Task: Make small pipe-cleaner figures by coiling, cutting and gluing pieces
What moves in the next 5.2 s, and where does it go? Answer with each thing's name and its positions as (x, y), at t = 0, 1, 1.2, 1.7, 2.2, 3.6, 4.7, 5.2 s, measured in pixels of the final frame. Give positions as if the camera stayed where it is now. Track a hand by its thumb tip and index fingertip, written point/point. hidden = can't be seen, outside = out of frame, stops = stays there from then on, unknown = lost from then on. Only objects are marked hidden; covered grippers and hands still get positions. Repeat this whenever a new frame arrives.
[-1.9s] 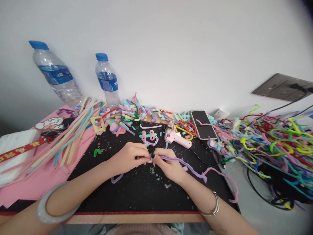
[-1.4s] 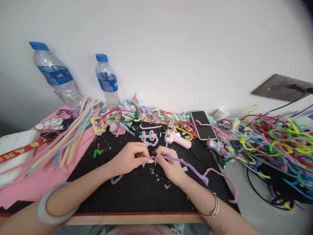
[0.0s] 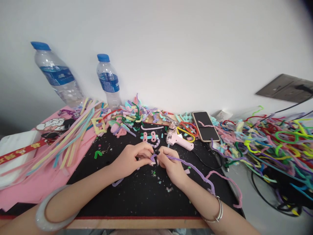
long purple pipe cleaner: (185, 163) (187, 165) (186, 167) (186, 165) (185, 166) (184, 164) (180, 168) (181, 171)
left hand: (152, 161)/(154, 156) (153, 155)/(152, 154) (154, 157)/(151, 162) (152, 157)/(154, 154) (152, 156)/(154, 158) (157, 152)/(154, 155) (156, 151)/(152, 161) (157, 158)/(150, 165)

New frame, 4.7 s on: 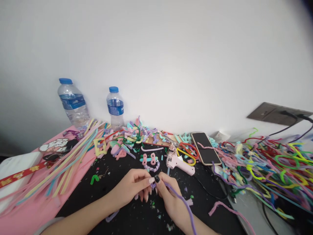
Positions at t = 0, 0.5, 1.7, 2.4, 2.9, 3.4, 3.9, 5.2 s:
long purple pipe cleaner: (181, 198) (182, 202) (180, 208) (184, 206) (185, 204) (189, 201) (193, 202) (185, 206)
left hand: (156, 177)/(151, 189) (156, 185)/(149, 194) (154, 184)/(149, 195) (151, 186)/(152, 188) (151, 186)/(151, 189) (154, 187)/(148, 194) (155, 197)/(148, 201) (154, 196)/(147, 200)
right hand: (156, 178)/(160, 194) (156, 181)/(159, 196) (155, 182)/(156, 194) (155, 181)/(158, 194) (155, 180)/(160, 193) (155, 182)/(161, 196) (156, 182)/(162, 198) (153, 185)/(160, 199)

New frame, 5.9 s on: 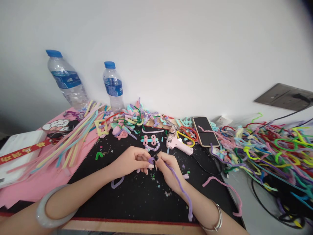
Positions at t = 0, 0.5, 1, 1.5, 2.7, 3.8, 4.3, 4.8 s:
long purple pipe cleaner: (177, 179) (177, 179) (180, 176) (178, 178) (173, 179) (173, 173) (171, 181) (174, 179)
left hand: (154, 166)/(152, 165) (154, 160)/(148, 165) (151, 162)/(153, 156) (151, 158)/(151, 160) (151, 151)/(146, 161) (152, 155)/(147, 164) (155, 161)/(148, 168) (151, 160)/(150, 162)
right hand: (156, 158)/(161, 170) (156, 158)/(160, 171) (158, 156)/(161, 168) (156, 156)/(159, 168) (155, 159)/(158, 171) (154, 158)/(155, 165) (154, 161)/(156, 170) (160, 156)/(160, 167)

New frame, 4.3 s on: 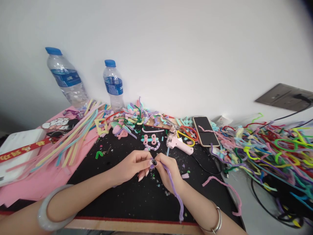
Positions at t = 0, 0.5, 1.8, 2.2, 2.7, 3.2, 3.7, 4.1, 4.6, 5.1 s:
long purple pipe cleaner: (172, 181) (174, 178) (171, 176) (171, 174) (170, 176) (174, 179) (174, 176) (176, 174) stops
left hand: (155, 160)/(149, 168) (151, 160)/(151, 162) (152, 160)/(151, 162) (152, 161)/(151, 161) (153, 160)/(149, 165) (153, 156)/(150, 161) (151, 158)/(149, 163) (151, 155)/(150, 156) (150, 156)/(151, 159) (155, 160)/(156, 156)
right hand: (155, 161)/(157, 169) (160, 155)/(161, 166) (155, 158)/(157, 166) (157, 156)/(161, 165) (156, 158)/(160, 167) (156, 157)/(158, 168) (156, 157)/(161, 167) (158, 156)/(161, 165) (157, 156)/(161, 166) (160, 154)/(162, 164)

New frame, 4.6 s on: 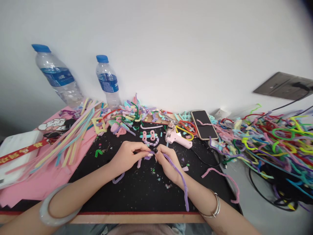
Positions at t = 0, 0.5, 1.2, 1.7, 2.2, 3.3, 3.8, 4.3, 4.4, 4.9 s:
long purple pipe cleaner: (175, 168) (176, 168) (179, 168) (181, 159) (180, 163) (177, 165) (176, 166) (177, 165) (177, 165) (172, 168)
left hand: (149, 152)/(150, 154) (154, 155)/(155, 151) (153, 150)/(147, 156) (155, 153)/(150, 161) (152, 148)/(152, 154) (152, 147)/(149, 157) (154, 152)/(149, 160) (153, 150)/(149, 159) (153, 149)/(149, 158) (152, 147)/(147, 156)
right hand: (156, 151)/(160, 161) (158, 149)/(161, 159) (155, 152)/(157, 163) (158, 150)/(160, 159) (160, 147)/(160, 155) (156, 150)/(158, 160) (156, 150)/(159, 159) (155, 149)/(158, 160) (155, 149)/(158, 160) (154, 148)/(155, 157)

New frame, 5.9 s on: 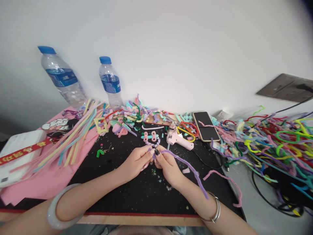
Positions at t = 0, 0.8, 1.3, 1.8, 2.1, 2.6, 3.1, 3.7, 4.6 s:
long purple pipe cleaner: (180, 159) (175, 170) (171, 173) (176, 171) (176, 171) (174, 168) (177, 161) (177, 165) (180, 162)
left hand: (155, 149)/(149, 161) (153, 156)/(155, 161) (152, 157)/(151, 159) (153, 160)/(151, 162) (153, 160)/(149, 164) (148, 149)/(154, 144) (152, 153)/(154, 151) (153, 151)/(151, 158) (155, 165)/(152, 170)

